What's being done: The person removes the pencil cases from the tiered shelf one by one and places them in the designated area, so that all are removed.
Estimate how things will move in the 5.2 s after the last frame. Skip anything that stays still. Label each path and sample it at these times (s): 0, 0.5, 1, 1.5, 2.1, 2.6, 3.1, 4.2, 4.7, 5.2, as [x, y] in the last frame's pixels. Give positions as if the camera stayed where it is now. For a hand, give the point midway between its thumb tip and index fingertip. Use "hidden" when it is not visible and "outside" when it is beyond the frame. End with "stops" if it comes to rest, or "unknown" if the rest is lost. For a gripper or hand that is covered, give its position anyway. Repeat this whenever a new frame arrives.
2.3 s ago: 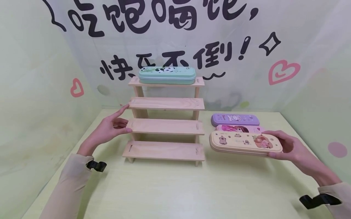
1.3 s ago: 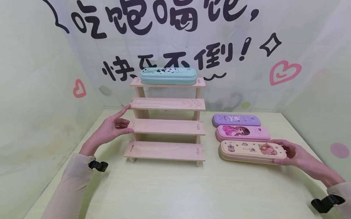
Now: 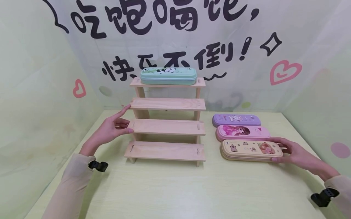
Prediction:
right hand: [273, 149] [273, 150] [272, 150] [272, 150] [276, 141] [261, 132] [242, 121] [211, 87] [200, 76] [189, 72]

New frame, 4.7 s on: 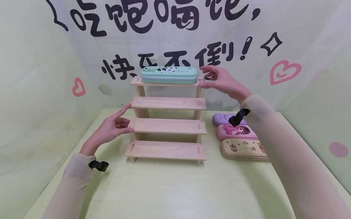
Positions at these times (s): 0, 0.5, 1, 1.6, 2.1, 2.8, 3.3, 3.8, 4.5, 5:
mint green panda pencil case: [169, 75] [169, 75] [169, 75] [171, 75] [172, 75] [179, 76] [184, 80] [189, 83] [197, 93] [209, 110]
right hand: [201, 76] [190, 71] [185, 71] [188, 73] [188, 72] [197, 74] [202, 80] [208, 83] [217, 93] [229, 109]

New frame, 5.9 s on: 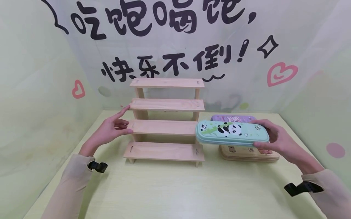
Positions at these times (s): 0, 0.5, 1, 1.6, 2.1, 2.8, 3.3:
mint green panda pencil case: [233, 133] [248, 147] [257, 164] [262, 171] [261, 171] stops
right hand: [254, 134] [270, 148] [279, 164] [284, 171] [281, 170] stops

